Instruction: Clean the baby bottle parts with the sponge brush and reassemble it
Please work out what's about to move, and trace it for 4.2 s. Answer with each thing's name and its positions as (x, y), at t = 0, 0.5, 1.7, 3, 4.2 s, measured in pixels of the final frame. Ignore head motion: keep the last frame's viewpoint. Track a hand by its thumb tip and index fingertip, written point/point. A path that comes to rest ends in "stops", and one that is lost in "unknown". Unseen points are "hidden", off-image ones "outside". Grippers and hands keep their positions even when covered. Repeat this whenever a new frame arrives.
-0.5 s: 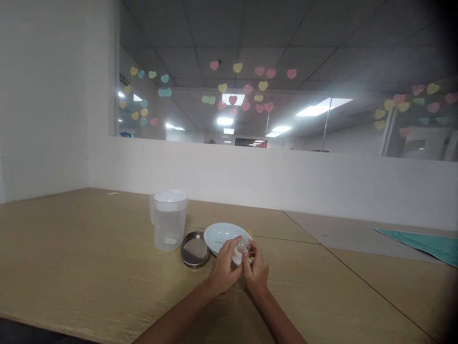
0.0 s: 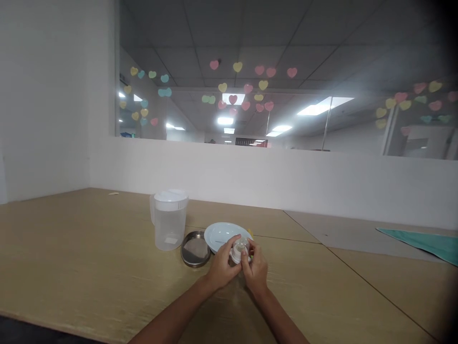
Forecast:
left hand: (243, 260)/(240, 236) (244, 269)/(239, 240) stops
right hand: (244, 250)/(246, 239) (238, 250)/(245, 239) (246, 246)/(244, 239) (245, 245)/(245, 230) (237, 254)/(237, 248)

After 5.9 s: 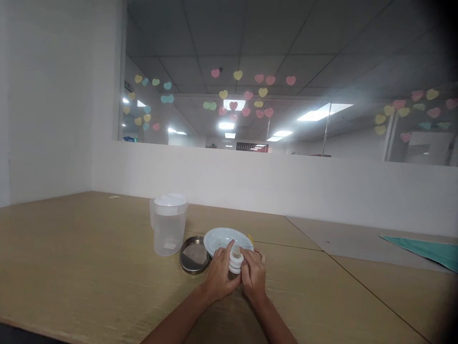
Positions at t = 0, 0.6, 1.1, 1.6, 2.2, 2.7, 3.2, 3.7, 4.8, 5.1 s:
white bottle collar ring: (236, 258) (238, 260) (237, 259) (253, 247) (274, 246) (259, 239) (256, 223) (243, 237) (245, 242) (247, 245)
clear silicone nipple: (236, 250) (238, 252) (237, 250) (253, 246) hidden hidden hidden hidden (245, 240) hidden
thin straw with white weight: hidden hidden hidden hidden (257, 258) (251, 256) (244, 241) hidden hidden hidden
right hand: (244, 259)/(236, 247) (251, 256)/(250, 242) (250, 255)/(250, 243) (247, 249)/(252, 244) (268, 241)/(275, 245) (253, 234)/(264, 238) (249, 220)/(261, 225) (234, 236)/(241, 235) (244, 245)/(240, 236) (242, 241)/(242, 233)

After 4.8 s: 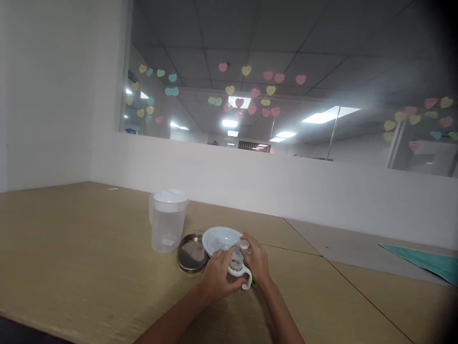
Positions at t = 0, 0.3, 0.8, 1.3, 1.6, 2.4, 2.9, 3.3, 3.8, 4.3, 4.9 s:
clear baby bottle with white handles: (235, 273) (236, 273) (236, 273) (234, 276) (234, 276) (229, 277) (224, 274) stops
white bottle collar ring: (244, 245) (246, 247) (245, 250) (243, 252) (241, 255) (236, 254) stops
translucent pitcher with white lid: (168, 221) (168, 221) (168, 221) (168, 218) (169, 217) (187, 219) (192, 221) (199, 224) (187, 222) (193, 219) (169, 216)
left hand: (241, 279)/(237, 247) (242, 280)/(237, 247) (245, 282)/(237, 245) (179, 225)/(148, 224) (179, 227)/(150, 220) (187, 236)/(177, 219) (190, 238)/(185, 221) (192, 240)/(183, 224) (184, 237)/(184, 221) (190, 238)/(181, 222) (176, 230)/(152, 223)
right hand: (244, 247)/(239, 237) (242, 243)/(242, 235) (245, 248)/(236, 242) (239, 248)/(239, 249) (237, 250)/(236, 256) (248, 261)/(243, 271) (237, 264)/(237, 275) stops

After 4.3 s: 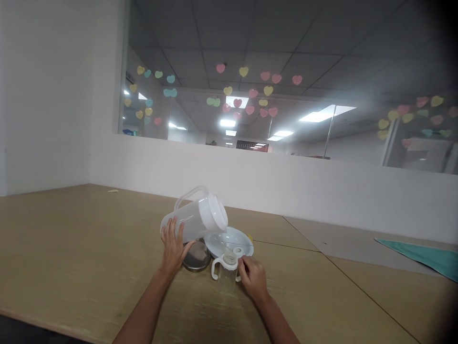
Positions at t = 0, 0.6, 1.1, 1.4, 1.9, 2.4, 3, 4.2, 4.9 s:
thin straw with white weight: hidden hidden hidden hidden hidden hidden (218, 240) (207, 230) (196, 230)
translucent pitcher with white lid: (195, 219) (171, 216) (168, 221) stops
yellow sponge brush with green handle: (251, 238) (251, 238) (251, 238) (251, 238) (253, 256) (253, 257) (252, 256) (238, 241) (245, 243)
left hand: (192, 237)/(183, 221) (179, 230)/(155, 223) (178, 231)/(149, 229) (204, 232)/(205, 223) (231, 259)/(234, 262) (226, 252)/(227, 254) (215, 251)/(219, 234) (210, 231)/(201, 221) (198, 228)/(184, 218)
right hand: (239, 259)/(240, 270) (238, 259)/(240, 271) (250, 253)/(247, 262) (259, 261)/(256, 263) (255, 266)/(251, 267) (255, 265)/(251, 267) (254, 264)/(252, 268) (252, 247)/(252, 261) (257, 246)/(254, 249)

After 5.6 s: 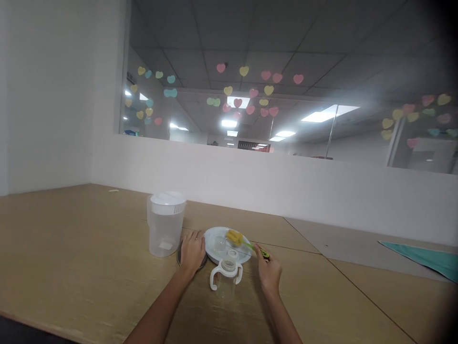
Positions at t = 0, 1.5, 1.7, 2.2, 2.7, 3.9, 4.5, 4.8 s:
clear dome bottle cap: (220, 245) (214, 232) (213, 233) (194, 228) (195, 245) stops
clear silicone nipple: hidden hidden hidden hidden hidden (224, 257) (215, 241) (221, 244)
yellow sponge brush with green handle: (243, 243) (236, 243) (231, 240) (242, 242) (243, 244) (245, 250) (244, 244) (242, 247)
left hand: (202, 238)/(206, 233) (209, 235)/(210, 225) (211, 236)/(210, 227) (193, 232)/(197, 221) (190, 249)/(196, 234) (228, 258)/(229, 261) (219, 241)/(219, 240) (220, 246)/(224, 246)
right hand: (257, 244)/(255, 244) (260, 243)/(255, 245) (256, 244)/(251, 244) (264, 243)/(262, 247) (256, 245)/(254, 246) (267, 244)/(260, 248) (275, 242)/(267, 250) (274, 242)/(265, 250)

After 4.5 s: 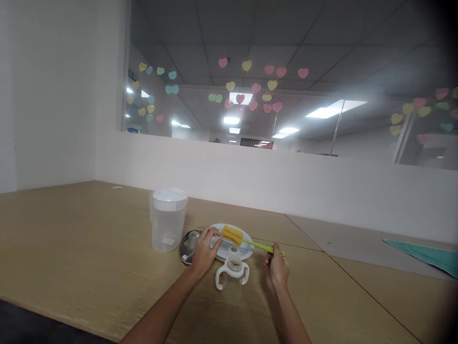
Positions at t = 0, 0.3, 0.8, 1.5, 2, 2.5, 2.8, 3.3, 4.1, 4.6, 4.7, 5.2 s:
clear baby bottle with white handles: (233, 277) (233, 277) (233, 277) (233, 277) (233, 277) (233, 277) (233, 277) (233, 277) (233, 277) (233, 277) (242, 279) (230, 252)
white bottle collar ring: (234, 250) (234, 250) (234, 250) (234, 250) (234, 250) (234, 250) (234, 250) (222, 249) (199, 247) (190, 246) stops
clear silicone nipple: (217, 237) (222, 240) (202, 230) hidden hidden hidden hidden hidden hidden hidden hidden hidden
yellow sponge brush with green handle: (245, 241) (243, 243) (244, 246) (242, 249) (246, 249) (254, 246) (247, 248) (242, 248) (245, 249) (248, 248) (249, 248) (254, 238)
left hand: (220, 238)/(221, 237) (221, 243)/(226, 243) (200, 234)/(207, 229) (193, 244)/(198, 238) (191, 246)/(198, 237) (189, 242)/(196, 235) (196, 238)/(200, 229) (223, 247)/(225, 244) (193, 243)/(193, 236) (234, 262)/(236, 253) (251, 290)/(250, 262) (234, 261)/(228, 239)
right hand: (277, 239)/(268, 246) (275, 239)/(267, 247) (274, 239)/(267, 247) (273, 239)/(265, 248) (277, 240)/(269, 248) (280, 242)/(270, 247) (265, 242)/(258, 247) (273, 240)/(264, 248) (277, 240)/(267, 248) (281, 243)/(270, 250) stops

